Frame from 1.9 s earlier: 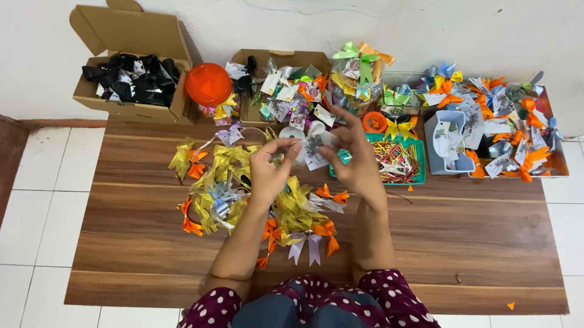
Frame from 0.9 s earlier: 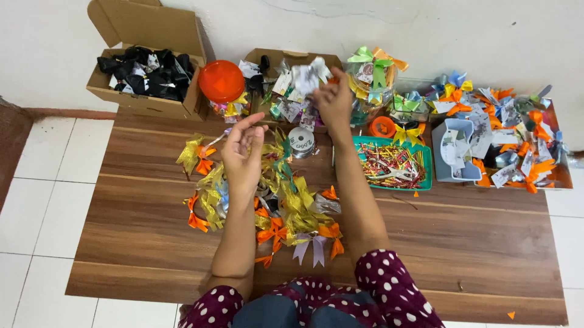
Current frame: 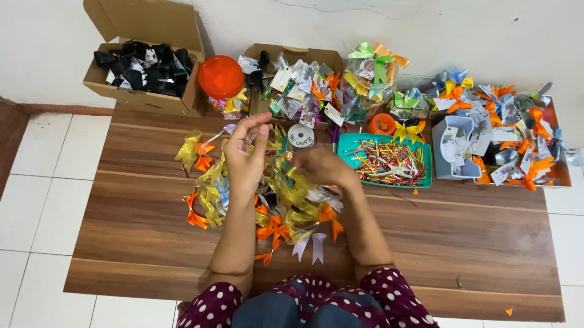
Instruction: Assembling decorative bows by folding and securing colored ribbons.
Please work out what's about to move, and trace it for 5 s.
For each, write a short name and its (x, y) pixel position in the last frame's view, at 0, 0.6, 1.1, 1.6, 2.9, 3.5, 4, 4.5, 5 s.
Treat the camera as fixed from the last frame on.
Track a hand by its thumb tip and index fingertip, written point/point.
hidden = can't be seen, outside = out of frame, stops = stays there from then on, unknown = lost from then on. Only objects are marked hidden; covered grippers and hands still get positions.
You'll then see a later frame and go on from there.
sheer gold ribbon: (294, 187) (331, 147) (361, 149) (366, 130) (327, 133) (324, 133) (323, 141) (324, 144) (318, 144)
silver ribbon bow: (324, 196) (322, 191) (317, 182) (325, 188) stops
orange ribbon bow: (329, 218) (316, 189) (279, 163) (295, 170) (295, 170) (295, 170) hidden hidden hidden
left hand: (265, 127)/(269, 116) (321, 168)/(324, 145) (300, 152)/(311, 147) (278, 145)/(296, 135) (303, 145)/(305, 137) (308, 152)/(306, 144) (321, 160)/(314, 148) (322, 162)/(320, 152) (322, 157)/(318, 153)
right hand: (298, 175)/(297, 172) (339, 148)/(344, 143) (387, 160)/(391, 154) (399, 156)/(411, 134) (342, 163)/(356, 133) (329, 148)/(332, 151) (323, 156)/(329, 151) (327, 155)/(328, 153) (333, 148)/(335, 146)

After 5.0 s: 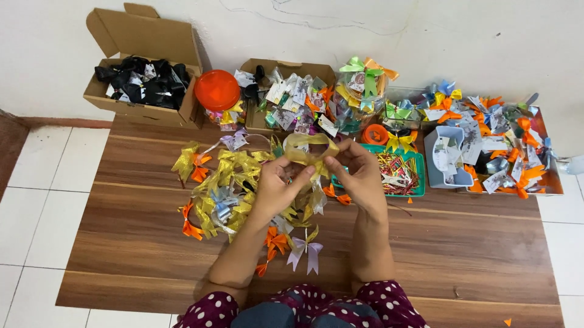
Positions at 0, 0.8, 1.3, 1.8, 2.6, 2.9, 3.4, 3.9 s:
sheer gold ribbon: (311, 153) (320, 160) (311, 171) (308, 174) (310, 175) (313, 176) (311, 168) (313, 171)
left hand: (316, 167)/(313, 163) (323, 177)/(322, 168) (314, 175)/(314, 167) (318, 175)/(314, 159) (317, 175)/(318, 172) (328, 185)/(325, 173) (320, 174)/(319, 165) (323, 174)/(324, 170)
right hand: (327, 158)/(329, 157) (346, 155)/(330, 130) (317, 176)/(318, 160) (322, 169)/(327, 150) (321, 184)/(323, 178) (328, 170)/(329, 168) (326, 164)/(327, 160) (323, 166)/(322, 165)

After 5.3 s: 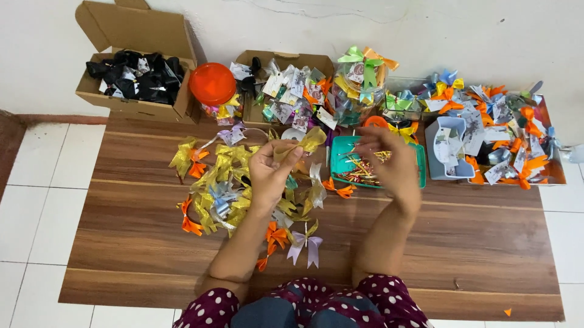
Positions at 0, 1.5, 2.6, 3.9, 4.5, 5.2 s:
sheer gold ribbon: (302, 148) (307, 153) (306, 154) (308, 153) (315, 156) (310, 160)
gold twist tie: hidden hidden hidden (378, 147) (342, 162) (326, 163)
left hand: (300, 150)/(295, 148) (303, 152)/(301, 148) (302, 150)/(299, 147) (304, 151)/(303, 150) (315, 157)/(313, 154) (319, 161)/(317, 154)
right hand: (359, 152)/(359, 128) (391, 149)/(388, 144) (394, 159)/(389, 156) (378, 151)/(381, 141) (345, 160)/(348, 155) (329, 152)/(325, 151)

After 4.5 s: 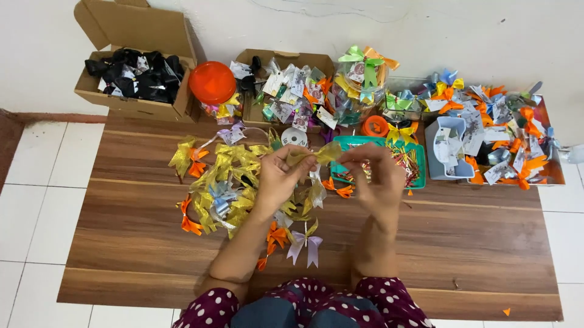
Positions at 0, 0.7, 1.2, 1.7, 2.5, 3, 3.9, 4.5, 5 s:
sheer gold ribbon: (315, 156) (310, 159) (314, 174) (323, 184) (322, 183) (323, 183) (324, 185) (319, 188) (314, 165)
gold twist tie: (342, 162) (326, 163) (313, 161) (327, 169) (327, 167) (328, 165) (327, 164) (319, 164) (312, 157)
left hand: (315, 156)/(313, 153) (319, 161)/(317, 154) (327, 182)/(324, 172) (326, 192)/(327, 184) (325, 186)/(322, 182) (325, 186)/(321, 180) (325, 189)/(324, 182) (323, 193)/(319, 187) (310, 174)/(308, 169)
right hand: (345, 160)/(348, 155) (329, 152)/(326, 151) (327, 166)/(330, 150) (331, 174)/(341, 141) (329, 166)/(355, 130) (334, 162)/(358, 133) (332, 168)/(346, 141) (319, 168)/(317, 165) (315, 169)/(318, 163)

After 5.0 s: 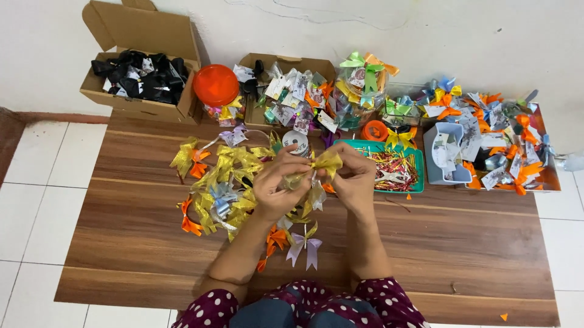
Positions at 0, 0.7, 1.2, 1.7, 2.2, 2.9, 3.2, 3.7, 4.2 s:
sheer gold ribbon: (316, 167) (312, 162) (313, 161) (308, 158) (302, 158) (303, 167) stops
left hand: (312, 176)/(310, 171) (306, 160)/(310, 158) (306, 160)/(305, 159) (301, 159)/(298, 159) (296, 155)/(292, 158) (307, 165)/(302, 163) stops
right hand: (316, 171)/(319, 165) (315, 156)/(315, 156) (314, 158)/(315, 158) (310, 164)/(338, 130) (298, 172)/(324, 139) (313, 160)/(312, 161) (312, 164)/(312, 162) (318, 161)/(314, 164) (321, 157)/(313, 164)

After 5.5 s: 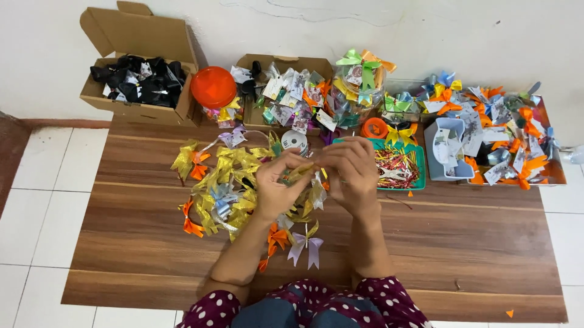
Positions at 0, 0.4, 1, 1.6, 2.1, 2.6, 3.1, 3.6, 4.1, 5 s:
sheer gold ribbon: (305, 170) (310, 188) (312, 179) (317, 176) (313, 179) (311, 176) (299, 166) (299, 175) (304, 176) (311, 191)
gold twist tie: hidden hidden (326, 172) (321, 170) (317, 169) (315, 169) (294, 175) (307, 178) (316, 168) (321, 177)
left hand: (313, 168)/(310, 169) (323, 186)/(321, 185) (317, 175)/(315, 173) (312, 177)/(315, 175) (298, 189)/(315, 178) (308, 177)/(311, 175) (302, 162)/(294, 163) (312, 166)/(306, 166) (311, 173)/(311, 165) (310, 182)/(321, 183)
right hand: (319, 154)/(315, 163) (321, 169)/(322, 171) (324, 162)/(317, 168) (326, 169)/(323, 141) (321, 159)/(321, 156) (317, 163)/(321, 161) (296, 172)/(303, 164) (302, 175)/(303, 163) (320, 162)/(324, 162) (321, 166)/(319, 167)

